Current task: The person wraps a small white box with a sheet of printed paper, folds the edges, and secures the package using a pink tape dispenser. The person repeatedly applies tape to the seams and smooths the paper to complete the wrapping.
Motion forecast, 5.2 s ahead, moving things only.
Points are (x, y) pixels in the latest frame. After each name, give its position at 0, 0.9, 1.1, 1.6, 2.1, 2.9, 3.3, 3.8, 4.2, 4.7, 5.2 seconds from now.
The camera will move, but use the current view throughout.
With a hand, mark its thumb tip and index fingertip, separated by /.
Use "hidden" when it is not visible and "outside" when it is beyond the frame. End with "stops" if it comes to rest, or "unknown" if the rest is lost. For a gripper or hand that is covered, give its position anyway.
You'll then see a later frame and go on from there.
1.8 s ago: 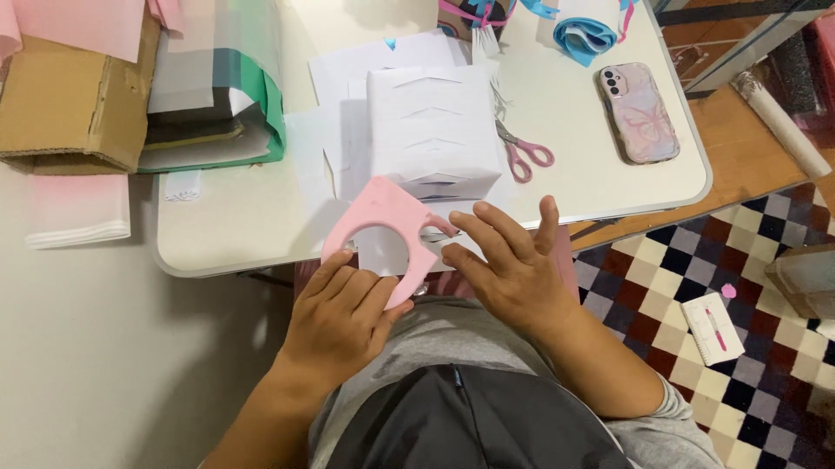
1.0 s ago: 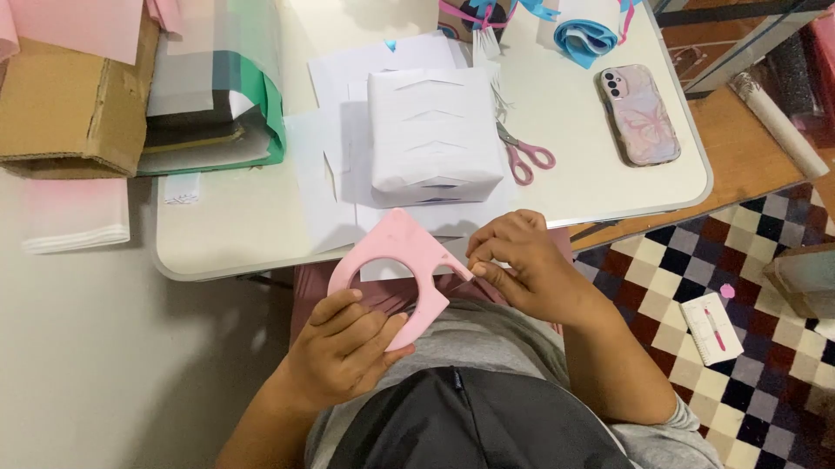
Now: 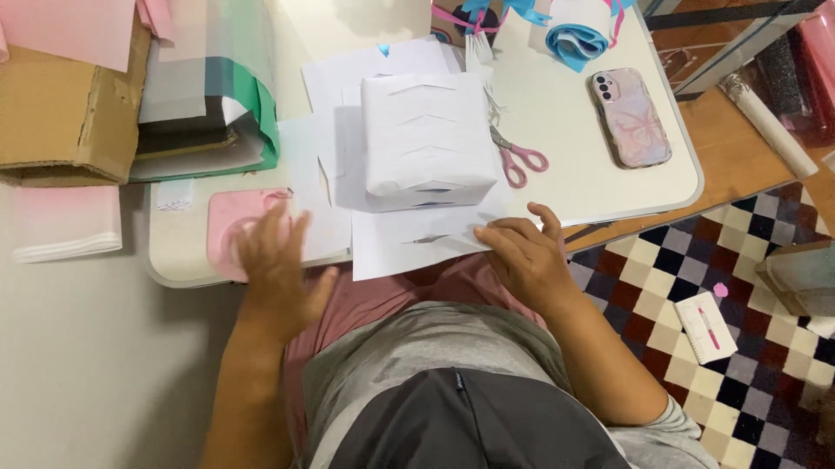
sheet of printed white paper: (425, 237) (428, 183) (426, 179) (425, 179) (419, 182) (436, 181) (443, 180) (429, 212) (415, 236) (417, 232) (413, 184)
left hand: (330, 265)/(308, 217) (375, 196)/(370, 198) (374, 193)/(367, 197) (369, 184)/(361, 193) (360, 175)/(354, 182) (434, 218)/(431, 179) (430, 210)/(434, 169) (414, 198)/(398, 163) (396, 223)/(382, 180) (386, 219)/(387, 174) (381, 202)/(374, 195)
right hand: (487, 242)/(473, 230) (481, 181)/(478, 165) (484, 182)/(482, 162) (482, 174)/(499, 138) (483, 166)/(507, 122) (483, 167)/(508, 117) (482, 166)/(504, 116) (476, 150)/(485, 110) (439, 246)/(427, 192) (443, 257)/(426, 241) (453, 180)/(445, 156)

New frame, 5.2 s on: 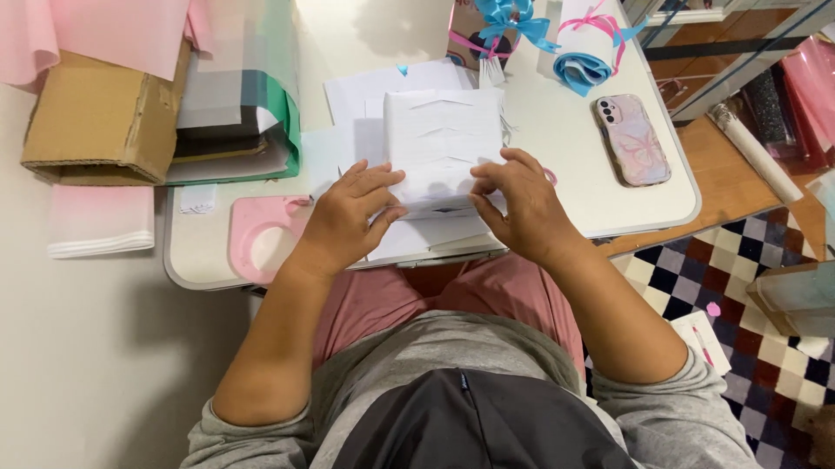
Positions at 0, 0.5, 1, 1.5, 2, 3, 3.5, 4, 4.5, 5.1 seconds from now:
pink tape dispenser: (266, 236) (266, 236) (266, 236) (266, 236) (266, 236) (266, 236) (266, 236) (265, 237) (388, 241) (388, 247)
left hand: (404, 213)/(398, 206) (401, 187)/(388, 192) (396, 183)/(387, 191) (397, 184)/(384, 191) (398, 185)/(387, 191) (395, 183)/(386, 191) (367, 211)/(332, 190) (312, 262)/(292, 265) (408, 303)/(397, 282) (398, 309)/(397, 294)
right hand: (474, 193)/(470, 171) (476, 189)/(470, 154) (433, 183)/(428, 185) (412, 200)/(400, 183) (420, 179)/(411, 134) (425, 177)/(429, 141) (469, 218)/(487, 174) (457, 244)/(476, 214) (437, 242)/(434, 236) (483, 239)/(495, 246)

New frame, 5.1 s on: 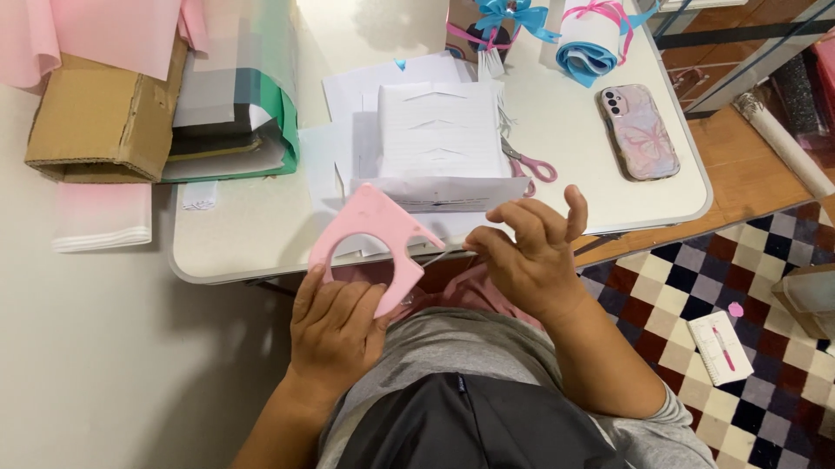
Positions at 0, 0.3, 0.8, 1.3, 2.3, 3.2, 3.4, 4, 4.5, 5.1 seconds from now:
pink tape dispenser: (369, 242) (386, 261) (332, 234) (263, 225) (256, 222) stops
sheet of printed white paper: (441, 194) (441, 194) (441, 194) (441, 194) (469, 194) (465, 199) (463, 199) (470, 196) (470, 193) (435, 196)
left hand: (379, 305)/(380, 289) (395, 331)/(392, 305) (334, 275)/(343, 286) (290, 259)/(270, 248) (456, 186)/(460, 178) (455, 182)/(459, 178) (456, 183)/(459, 179) (456, 187)/(463, 180) (456, 189)/(462, 181) (346, 123)/(342, 124)
right hand: (465, 235)/(478, 242) (481, 232)/(483, 252) (511, 192)/(519, 183) (487, 189)/(503, 141) (488, 168)/(494, 160) (477, 193)/(477, 187) (476, 186)/(480, 179) (477, 174)/(474, 128) (492, 152)/(500, 111) (517, 116)/(504, 115)

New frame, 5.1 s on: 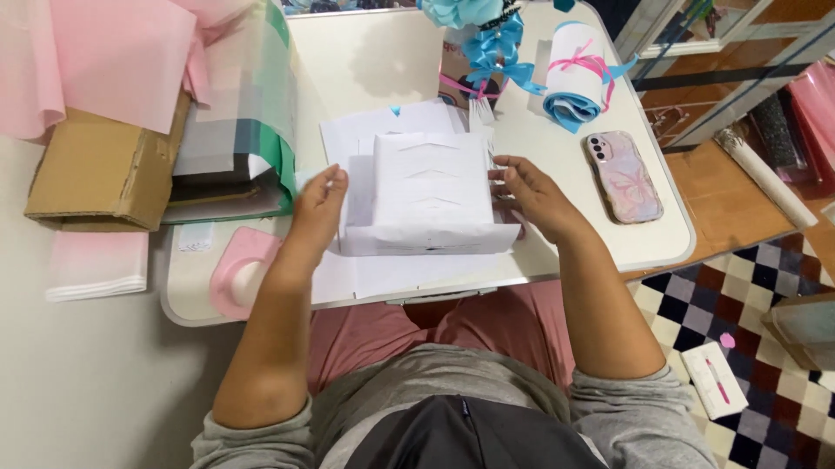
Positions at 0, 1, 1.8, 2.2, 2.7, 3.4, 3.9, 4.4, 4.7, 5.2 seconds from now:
small white box: (432, 186) (433, 197) (450, 225) (447, 234) stops
sheet of printed white paper: (429, 238) (429, 126) (441, 172) (443, 185) (454, 180) (451, 179) (453, 180) (445, 189) stops
left hand: (343, 170)/(339, 169) (398, 147)/(371, 132) (409, 256)/(348, 124) (415, 249)/(409, 163) (423, 201)/(422, 176) (410, 195)/(416, 189) (409, 200)/(410, 186) (397, 214)/(400, 208) (395, 219)/(399, 216) (399, 227)/(400, 218)
right hand: (508, 166)/(495, 161) (481, 221)/(495, 147) (485, 261)/(523, 143) (478, 272)/(492, 160) (482, 212)/(482, 164) (487, 201)/(492, 170) (499, 181)/(491, 176) (493, 192)/(488, 195) (490, 198)/(485, 200) (497, 205)/(488, 210)

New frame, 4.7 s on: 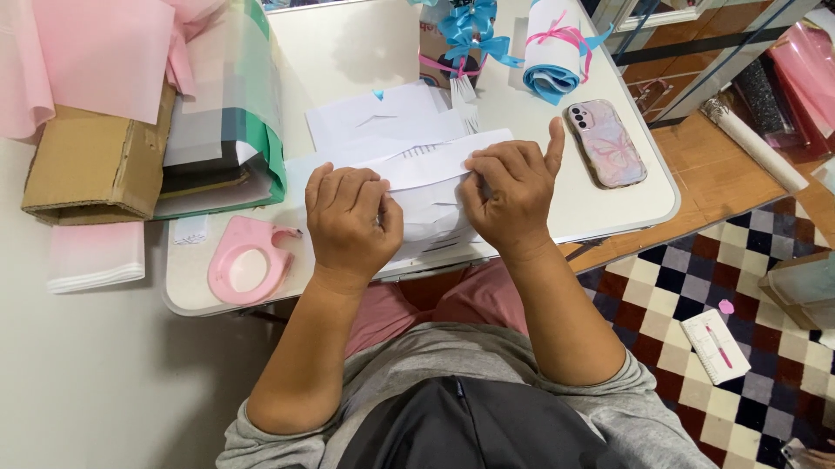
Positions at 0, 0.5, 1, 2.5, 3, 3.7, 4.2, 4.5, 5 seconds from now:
sheet of printed white paper: (428, 164) (428, 168) (421, 171) (420, 169) (420, 171) (420, 166) (422, 159) (420, 159) (408, 170)
left hand: (381, 194)/(385, 190) (386, 201)/(386, 193) (403, 241)/(383, 195) (402, 238)/(381, 197) (401, 237)/(382, 198) (410, 242)/(384, 193) (415, 247)/(383, 183) (399, 235)/(382, 197) (398, 236)/(381, 202)
right hand: (472, 167)/(468, 169) (479, 173)/(471, 180) (450, 226)/(468, 176) (452, 223)/(469, 178) (450, 224)/(468, 182) (457, 229)/(479, 172) (658, 312)/(816, 329) (443, 263)/(574, 195) (420, 239)/(427, 166)

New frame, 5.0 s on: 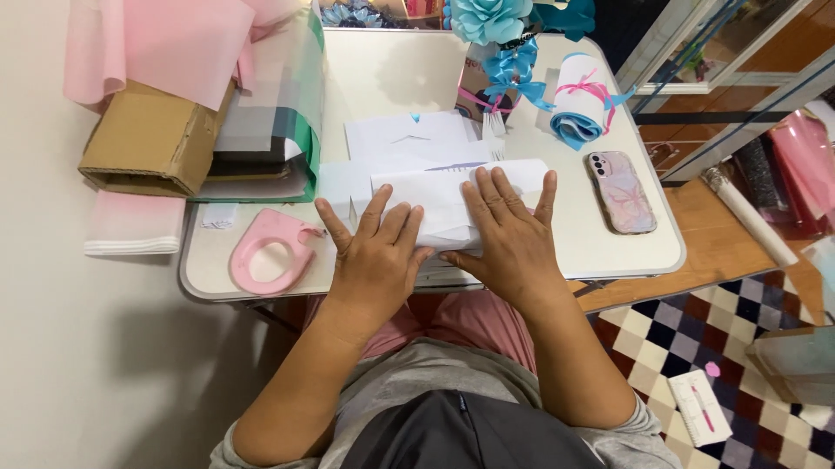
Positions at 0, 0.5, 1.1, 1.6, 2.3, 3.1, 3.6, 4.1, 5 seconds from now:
pink tape dispenser: (273, 249) (273, 249) (276, 244) (316, 192) (448, 144) (454, 146) (469, 148) (455, 146) (427, 148)
sheet of printed white paper: (446, 186) (447, 188) (441, 184) (446, 185) (506, 181) (506, 181) (506, 181) (506, 181) (496, 176)
left hand: (428, 245)/(417, 212) (431, 248)/(416, 212) (314, 271)/(288, 259) (345, 226)/(320, 217) (473, 184)/(454, 173) (475, 186)/(459, 174) (487, 199)/(461, 178) (482, 192)/(453, 192) (452, 200)/(419, 186)
right hand: (445, 253)/(465, 185) (445, 253)/(466, 187) (449, 251)/(467, 186) (448, 251)/(466, 186) (494, 228)/(510, 186) (504, 153)/(515, 177) (537, 147)/(550, 177) (524, 142)/(535, 158) (489, 217)/(507, 189)

